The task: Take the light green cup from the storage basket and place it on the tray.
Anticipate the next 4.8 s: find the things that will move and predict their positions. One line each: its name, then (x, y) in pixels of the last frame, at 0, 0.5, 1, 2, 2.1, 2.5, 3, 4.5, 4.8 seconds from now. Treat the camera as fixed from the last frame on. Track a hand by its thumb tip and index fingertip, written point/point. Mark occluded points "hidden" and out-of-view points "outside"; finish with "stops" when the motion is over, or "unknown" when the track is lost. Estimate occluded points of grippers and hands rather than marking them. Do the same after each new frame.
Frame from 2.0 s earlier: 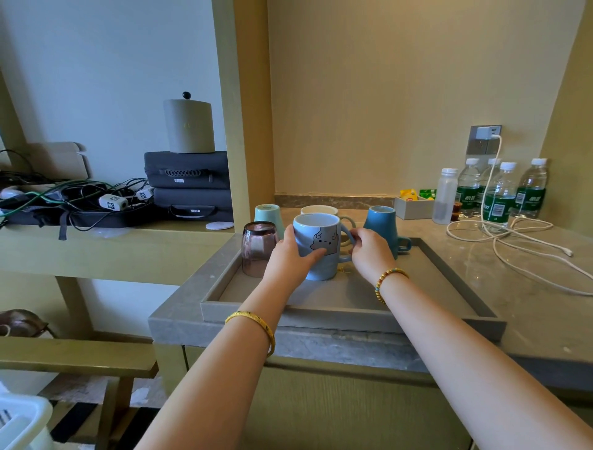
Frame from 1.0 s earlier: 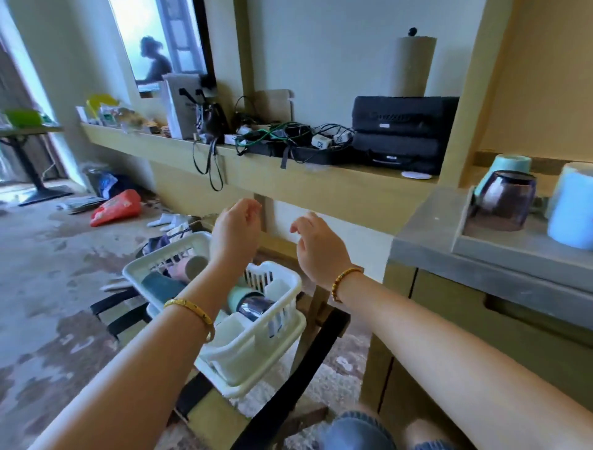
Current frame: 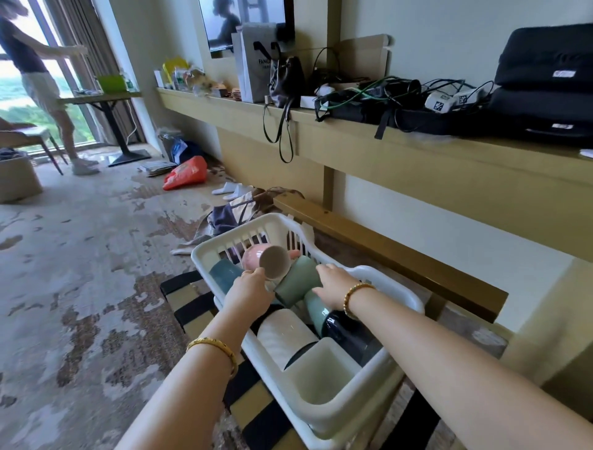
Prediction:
pale green tapered mug: (298, 280) (295, 281) (293, 282) (303, 276) (308, 268) (375, 197) outside outside outside
left hand: (272, 285)/(264, 267) (272, 282)/(261, 255) (274, 278)/(255, 251) (279, 281)/(269, 259) (285, 271)/(286, 270) (360, 203)/(357, 212) outside outside outside
right hand: (312, 286)/(317, 268) (309, 270)/(314, 266) (304, 267)/(306, 266) (318, 256)/(317, 259) (325, 249)/(323, 252) (412, 186)/(408, 189) outside unknown

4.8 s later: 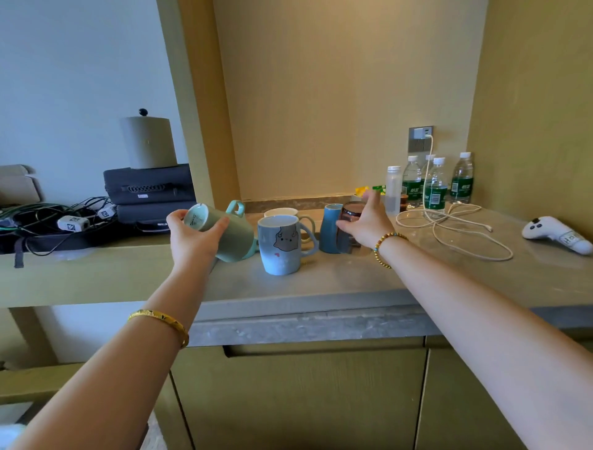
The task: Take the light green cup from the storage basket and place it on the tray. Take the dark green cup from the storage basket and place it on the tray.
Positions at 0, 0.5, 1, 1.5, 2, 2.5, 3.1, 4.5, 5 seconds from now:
brown tinted glass: (352, 227) (354, 246) (358, 243) stops
pale green tapered mug: (222, 232) (229, 235) (223, 248) (231, 252) (232, 253) (232, 252) (231, 251) hidden hidden
left hand: (224, 214)/(189, 209) (235, 220)/(205, 205) (232, 234)/(220, 214) (242, 242)/(238, 216) (240, 237)/(217, 215) (241, 246)/(213, 240) (239, 247)/(215, 237) outside outside
right hand: (336, 220)/(362, 193) (339, 233)/(367, 213) (255, 215)/(263, 192) (263, 237)/(286, 208) (268, 236)/(292, 203) (271, 250)/(304, 216) (268, 254)/(304, 220) outside outside

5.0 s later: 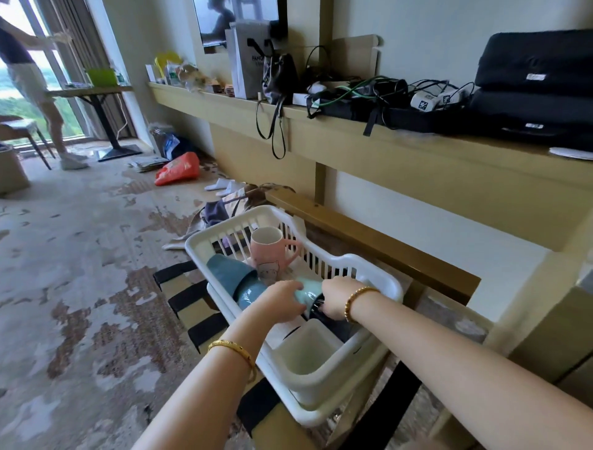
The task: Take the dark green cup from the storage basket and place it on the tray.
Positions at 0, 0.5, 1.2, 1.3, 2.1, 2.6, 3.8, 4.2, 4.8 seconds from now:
green tapered mug: (309, 291) (313, 289) (310, 287) (309, 282) (396, 204) outside outside outside outside
left hand: (305, 301)/(302, 283) (312, 301)/(316, 281) (294, 283)/(294, 267) (291, 279)/(291, 266) (361, 195)/(372, 172) outside outside outside outside
right hand: (324, 304)/(329, 300) (348, 323)/(348, 308) (364, 305)/(337, 296) (361, 305)/(337, 299) (486, 184)/(444, 210) outside outside outside outside

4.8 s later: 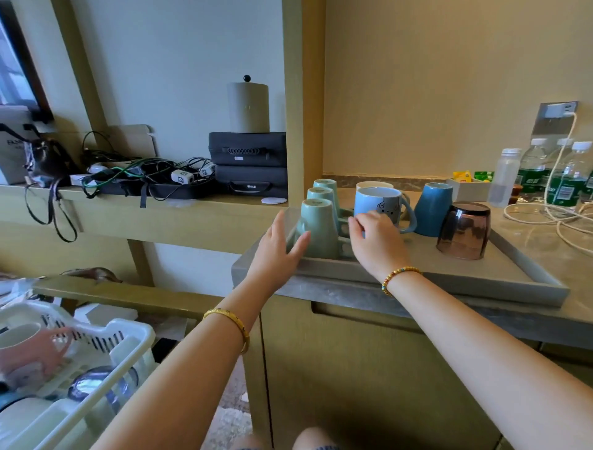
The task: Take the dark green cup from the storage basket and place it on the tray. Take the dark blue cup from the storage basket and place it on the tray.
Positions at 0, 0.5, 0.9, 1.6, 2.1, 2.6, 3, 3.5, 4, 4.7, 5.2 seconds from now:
dark blue tapered mug: outside outside outside outside outside outside outside outside outside (35, 274) (189, 213)
left hand: (308, 233)/(285, 208) (66, 311)/(72, 302) outside outside outside outside outside outside outside (2, 287)/outside (184, 197)/(176, 198)
right hand: (353, 218)/(355, 236) (102, 292)/(101, 292) (44, 380)/(50, 373) (17, 423)/(35, 414) (24, 405)/(38, 412) (27, 398)/(42, 408) (23, 403)/(32, 394) outside outside (83, 267)/(75, 278) (234, 221)/(225, 220)

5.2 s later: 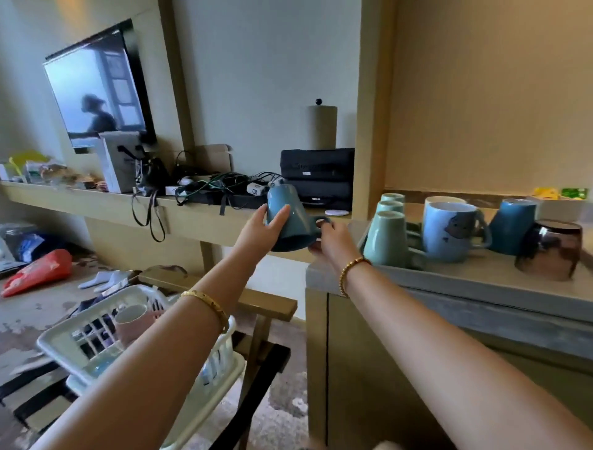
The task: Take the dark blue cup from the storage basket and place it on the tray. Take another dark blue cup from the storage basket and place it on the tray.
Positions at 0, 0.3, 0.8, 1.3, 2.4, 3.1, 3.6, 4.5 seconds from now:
dark blue tapered mug: (291, 217) (407, 209) (475, 240) (466, 248) stops
dark blue tapered mug: hidden hidden hidden hidden (140, 370) (134, 363) (132, 360) (141, 284)
left hand: (288, 204)/(276, 205) (418, 193)/(390, 193) (498, 240)/(465, 213) (481, 246)/(447, 213) (366, 230)/(369, 237) (130, 332)/(136, 325) (118, 365)/(123, 357) (127, 297)/(126, 276)
right hand: (322, 226)/(313, 225) (449, 204)/(437, 210) (509, 252)/(504, 254) (495, 262)/(490, 266) (418, 232)/(417, 219) (163, 338)/(161, 340) (163, 363)/(154, 369) (167, 272)/(156, 292)

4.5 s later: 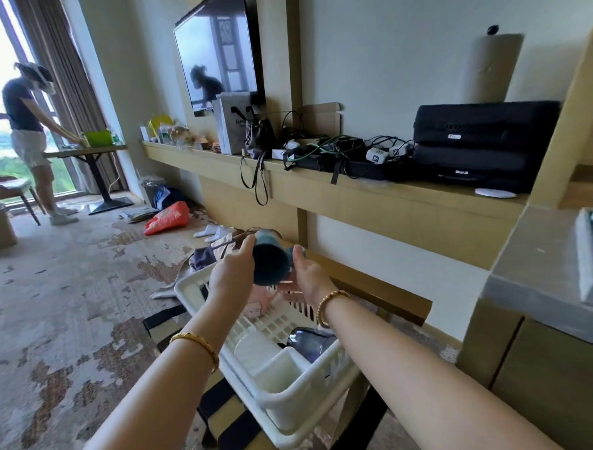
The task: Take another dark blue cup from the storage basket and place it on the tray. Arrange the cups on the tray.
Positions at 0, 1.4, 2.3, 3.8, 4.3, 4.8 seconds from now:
dark blue tapered mug: (271, 258) outside outside outside stops

